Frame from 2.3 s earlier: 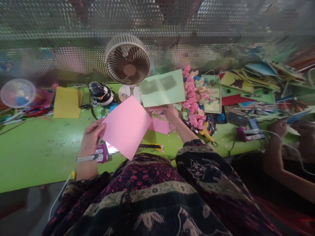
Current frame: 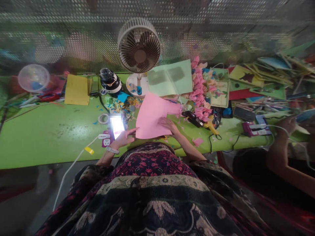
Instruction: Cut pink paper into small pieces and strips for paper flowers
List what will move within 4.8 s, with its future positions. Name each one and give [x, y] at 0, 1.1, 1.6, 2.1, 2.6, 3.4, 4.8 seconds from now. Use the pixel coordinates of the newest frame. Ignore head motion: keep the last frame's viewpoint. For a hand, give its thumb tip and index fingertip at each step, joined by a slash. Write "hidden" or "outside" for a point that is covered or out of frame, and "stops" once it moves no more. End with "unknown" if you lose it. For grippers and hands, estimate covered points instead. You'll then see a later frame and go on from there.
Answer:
left hand: [136, 139]/[139, 131] [142, 121]/[137, 125] [142, 122]/[137, 127] [140, 123]/[138, 127] [140, 123]/[138, 127] [140, 123]/[138, 127] [142, 122]/[144, 121]
right hand: [161, 134]/[158, 125] [166, 120]/[167, 125] [166, 124]/[166, 129] [167, 126]/[168, 129] [167, 126]/[168, 130] [168, 127]/[167, 129] [165, 123]/[164, 122]

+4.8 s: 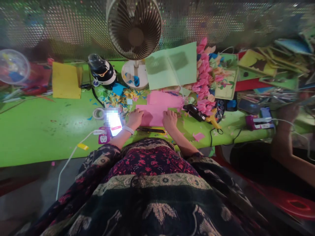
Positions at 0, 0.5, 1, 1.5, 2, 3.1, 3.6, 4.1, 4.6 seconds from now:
left hand: [140, 116]/[143, 115] [150, 124]/[144, 113] [149, 124]/[144, 114] [149, 126]/[145, 113] [149, 126]/[145, 113] [131, 124]/[131, 112] [139, 119]/[136, 118] [136, 118]/[132, 124] [132, 122]/[131, 122]
right hand: [165, 117]/[163, 115] [155, 120]/[160, 116] [152, 123]/[160, 117] [153, 126]/[160, 119] [154, 125]/[161, 118] [165, 126]/[174, 117] [161, 118]/[163, 115] [164, 117]/[166, 120] [161, 119]/[163, 120]

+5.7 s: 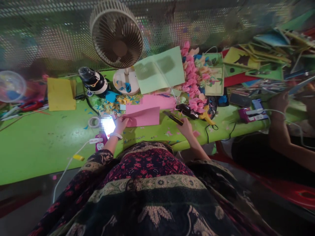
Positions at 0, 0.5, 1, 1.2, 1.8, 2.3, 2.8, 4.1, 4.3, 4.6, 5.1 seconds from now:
black and yellow utility knife: [174, 119] [168, 121] [165, 123] [167, 125] [165, 125] [164, 126] [161, 127] [160, 125] stops
left hand: [129, 118]/[130, 120] [140, 124]/[140, 115] [146, 129]/[147, 118] stops
right hand: [177, 125]/[178, 121] [172, 125]/[171, 120] [165, 125]/[166, 122] [166, 126]/[167, 123] [165, 126]/[166, 124] [165, 127]/[165, 125] [161, 129]/[162, 126] [161, 127]/[161, 124] [161, 128]/[162, 125] [159, 128]/[160, 125] [160, 127]/[160, 124]

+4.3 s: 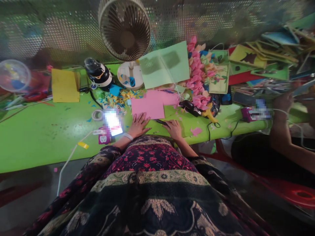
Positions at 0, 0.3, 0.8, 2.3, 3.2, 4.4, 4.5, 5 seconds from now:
black and yellow utility knife: [162, 122] [160, 122] [160, 121] [158, 121] [151, 122] [142, 131] [143, 133] [152, 131]
left hand: [150, 128]/[150, 118] [150, 128]/[150, 117] [146, 128]/[145, 116] [138, 117]/[141, 115] [139, 117]/[140, 115] [138, 117]/[141, 115] [139, 117]/[142, 113] [142, 124]/[139, 111]
right hand: [163, 124]/[164, 121] [161, 124]/[162, 121] [162, 123]/[162, 120] [159, 123]/[159, 120] [154, 125]/[153, 121] [148, 133]/[147, 130] [149, 134]/[148, 130] [161, 110]/[163, 113]

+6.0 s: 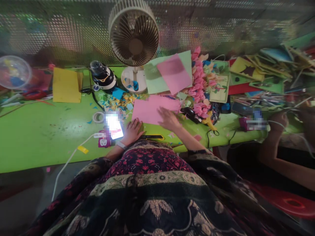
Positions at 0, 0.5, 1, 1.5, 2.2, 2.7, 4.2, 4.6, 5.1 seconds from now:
left hand: [143, 131]/[142, 122] [140, 126]/[142, 117] [137, 127]/[141, 126] [137, 122]/[136, 121] [152, 135]/[152, 123] [152, 134]/[152, 123] [135, 119]/[134, 123] stops
right hand: [157, 122]/[156, 111] [159, 121]/[155, 118] [160, 127]/[156, 125] [160, 120]/[163, 125] [159, 118]/[162, 123] stops

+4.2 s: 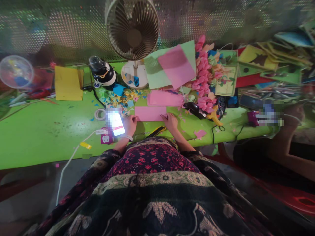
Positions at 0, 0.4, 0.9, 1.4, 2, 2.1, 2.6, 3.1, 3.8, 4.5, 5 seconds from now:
left hand: [137, 116]/[135, 120] [136, 116]/[135, 119] [136, 116]/[135, 118] [136, 116]/[135, 118] [136, 116]/[135, 119] [136, 116]/[135, 119] [141, 119]/[144, 113] [155, 130]/[156, 119] [154, 130]/[156, 119] stops
right hand: [161, 113]/[164, 118] [162, 113]/[165, 118] [162, 114]/[165, 118] [163, 114]/[165, 118] [163, 114]/[165, 117] [163, 114]/[165, 117] [163, 114]/[165, 117] [163, 115]/[166, 117] [163, 115]/[165, 117] [167, 116]/[167, 114] [150, 129]/[151, 117]

